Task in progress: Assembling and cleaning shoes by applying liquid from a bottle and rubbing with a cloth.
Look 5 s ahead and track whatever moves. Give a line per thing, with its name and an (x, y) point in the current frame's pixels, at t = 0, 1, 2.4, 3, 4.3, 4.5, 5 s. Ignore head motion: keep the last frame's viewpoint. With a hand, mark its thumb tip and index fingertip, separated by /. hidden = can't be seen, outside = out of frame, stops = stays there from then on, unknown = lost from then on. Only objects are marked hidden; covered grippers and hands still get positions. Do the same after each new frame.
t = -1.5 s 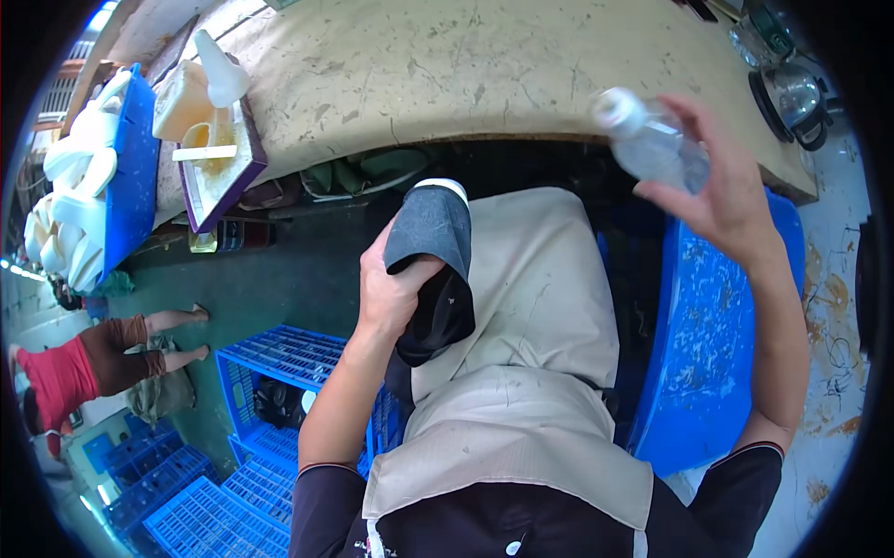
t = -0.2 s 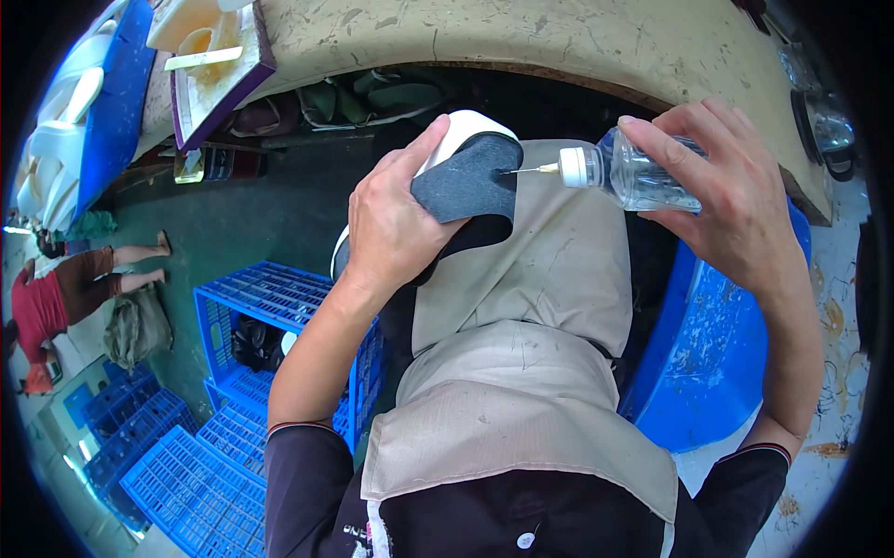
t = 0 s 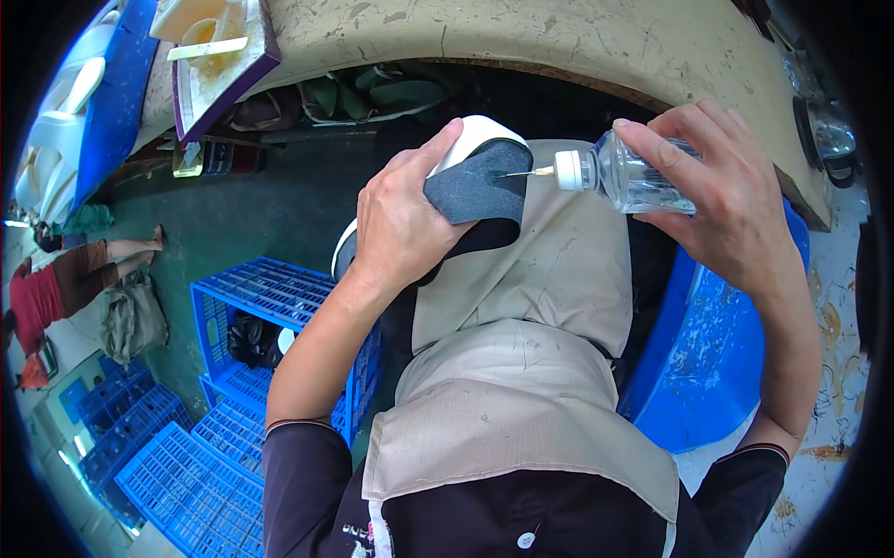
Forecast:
black sandal with white wedge sole: (454, 199) (443, 203) (526, 170) (489, 213) (619, 266) (614, 239) (588, 225)
clear plastic bottle with needle nozzle: (638, 172) (634, 162) (779, 100) stops
left hand: (476, 204)/(453, 132) (455, 212)/(437, 141) (538, 180)/(478, 95) (452, 204)/(466, 134) (623, 336)/(612, 310) (614, 255)/(611, 239) (563, 187)/(568, 183)
right hand: (661, 187)/(620, 128) (656, 180)/(608, 121) (640, 241)/(705, 133) (541, 183)/(508, 127) (639, 332)/(647, 307) (635, 285)/(630, 265) (616, 199)/(606, 197)

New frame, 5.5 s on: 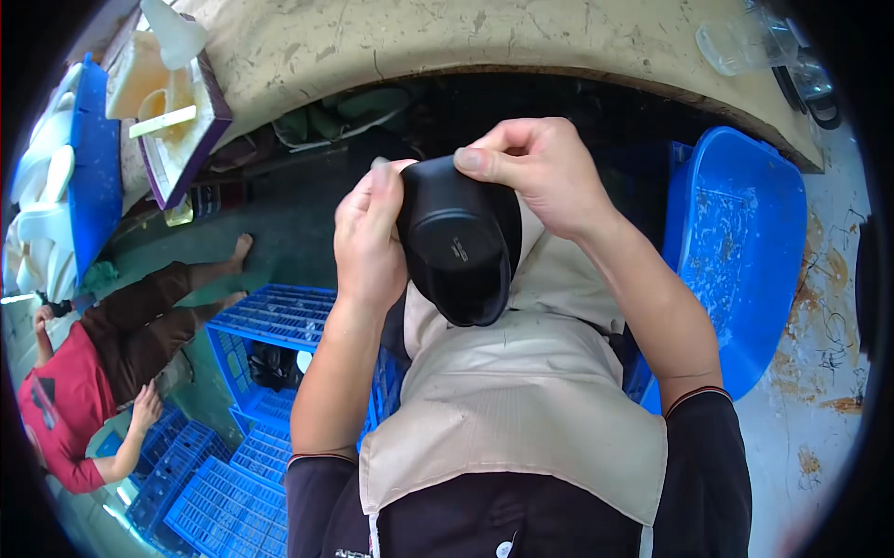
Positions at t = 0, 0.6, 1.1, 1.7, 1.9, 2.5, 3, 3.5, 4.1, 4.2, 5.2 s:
black sandal with white wedge sole: (458, 240) (429, 277) (422, 275) (439, 314) (424, 306) (225, 368) (364, 292) (437, 277) (454, 264) (454, 257) (479, 247)
left hand: (423, 191)/(426, 176) (400, 290)/(388, 224) (389, 233)/(399, 214) (406, 244)/(410, 276) (394, 237)/(399, 257) (182, 362)/(131, 268) (340, 283)/(288, 222) (389, 207)/(389, 178) (401, 179)/(409, 186) (405, 170)/(417, 181) (418, 161)/(459, 179)
right hand: (460, 160)/(472, 175) (376, 190)/(388, 193) (432, 244)/(398, 175) (462, 352)/(432, 277) (438, 341)/(408, 265) (407, 365)/(395, 187) (363, 259)/(336, 203) (435, 186)/(412, 172) (461, 187)/(455, 183) (460, 186)/(451, 186) (448, 147)/(478, 186)

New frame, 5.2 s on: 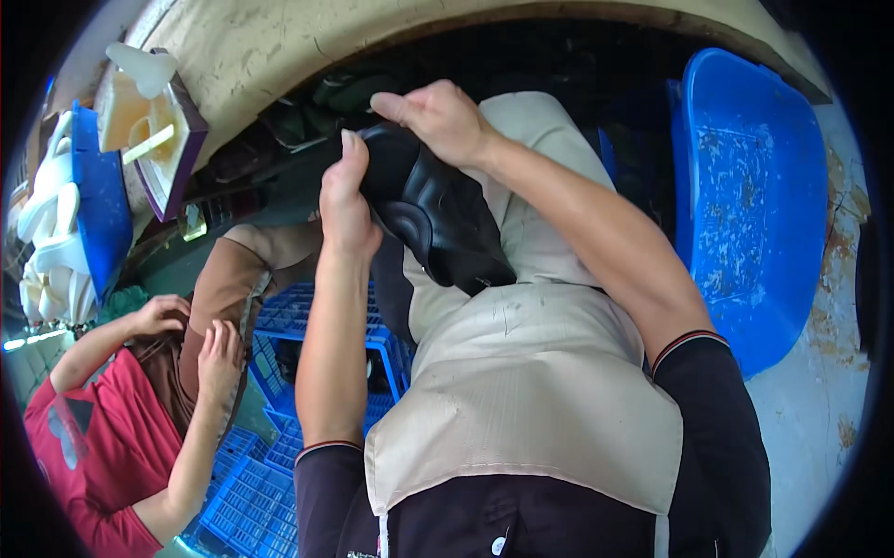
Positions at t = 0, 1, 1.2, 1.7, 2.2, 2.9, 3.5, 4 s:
black sandal with white wedge sole: (430, 206) (340, 258) (347, 278) (345, 284) (332, 314) (303, 297) (440, 208) (414, 225)
left hand: (341, 130)/(396, 140) (218, 187)/(279, 175) (245, 198)/(309, 188) (251, 243)/(307, 230) (236, 299)/(284, 269) (205, 300)/(256, 261) (379, 156)/(389, 143) (364, 147)/(385, 159)
right hand: (377, 110)/(423, 144) (374, 228)/(389, 255) (418, 307)/(438, 312) (430, 333)/(448, 312) (329, 296)/(367, 294) (270, 236)/(315, 263) (442, 160)/(438, 147) (385, 178)/(397, 180)

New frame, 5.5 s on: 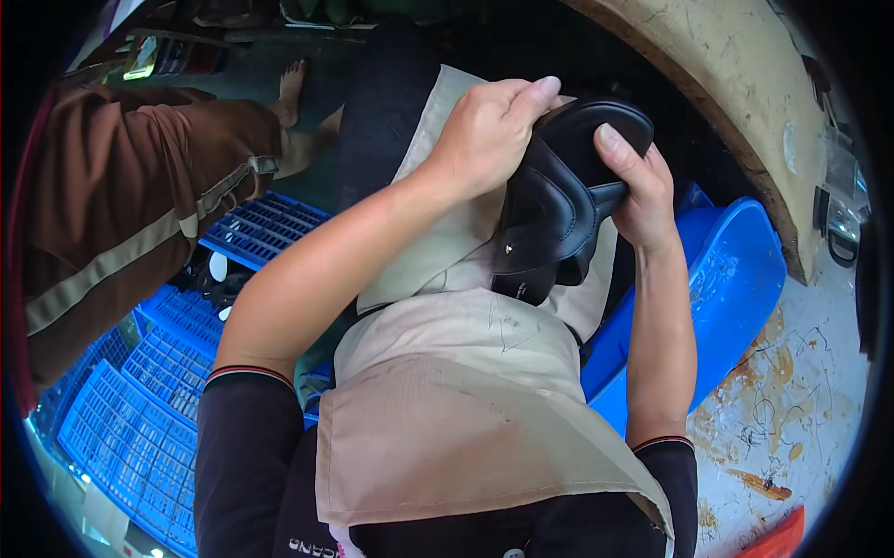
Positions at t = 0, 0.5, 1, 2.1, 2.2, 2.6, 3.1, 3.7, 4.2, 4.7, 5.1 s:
black sandal with white wedge sole: (562, 199) (574, 200) (592, 203) (607, 209) (609, 214) (655, 215) (597, 211) (541, 200) (604, 187) (578, 136) (520, 126)
left hand: (562, 83)/(561, 97) (551, 102)/(563, 130) (566, 118)/(570, 148) (572, 159)/(553, 186) (572, 166)/(557, 191) (631, 110)/(624, 121) (710, 66)/(659, 72) (658, 53)/(627, 78) (701, 44)/(654, 63) (533, 8)/(570, 47) (453, 28)/(502, 36)
right hand: (603, 126)/(576, 114) (632, 137)/(594, 119) (666, 153)/(620, 127) (695, 176)/(626, 148) (706, 189)/(629, 165) (715, 203)/(651, 163) (613, 150)/(580, 143) (544, 130)/(536, 147) (640, 150)/(622, 159) (659, 136)/(622, 112) (549, 170)/(526, 147)

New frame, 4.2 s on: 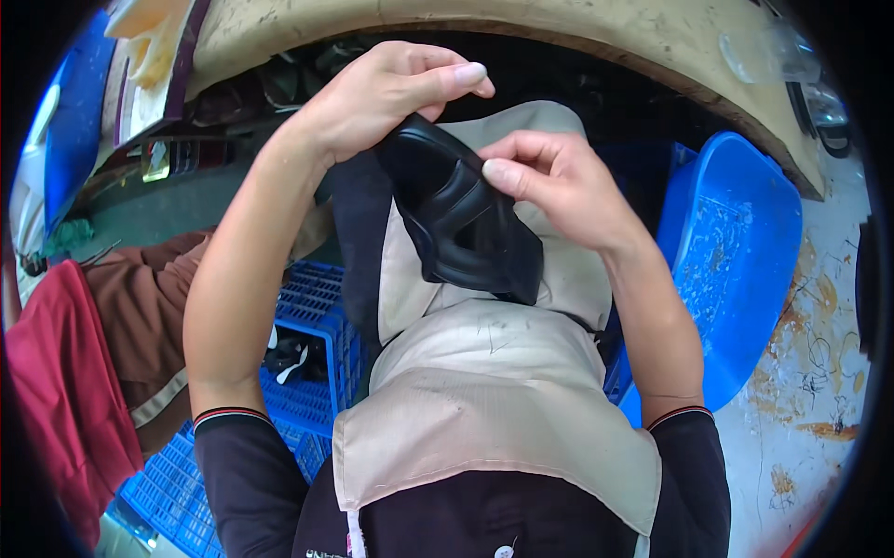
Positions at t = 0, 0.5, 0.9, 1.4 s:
black sandal with white wedge sole: (458, 212) (465, 174) (436, 181) (450, 144)
left hand: (477, 62)/(472, 95) (383, 105)/(440, 106) (353, 138)/(401, 117) (435, 172)/(441, 148)
right hand: (477, 172)/(477, 183) (504, 148)/(481, 142) (472, 205)/(460, 191) (472, 187)/(471, 156)

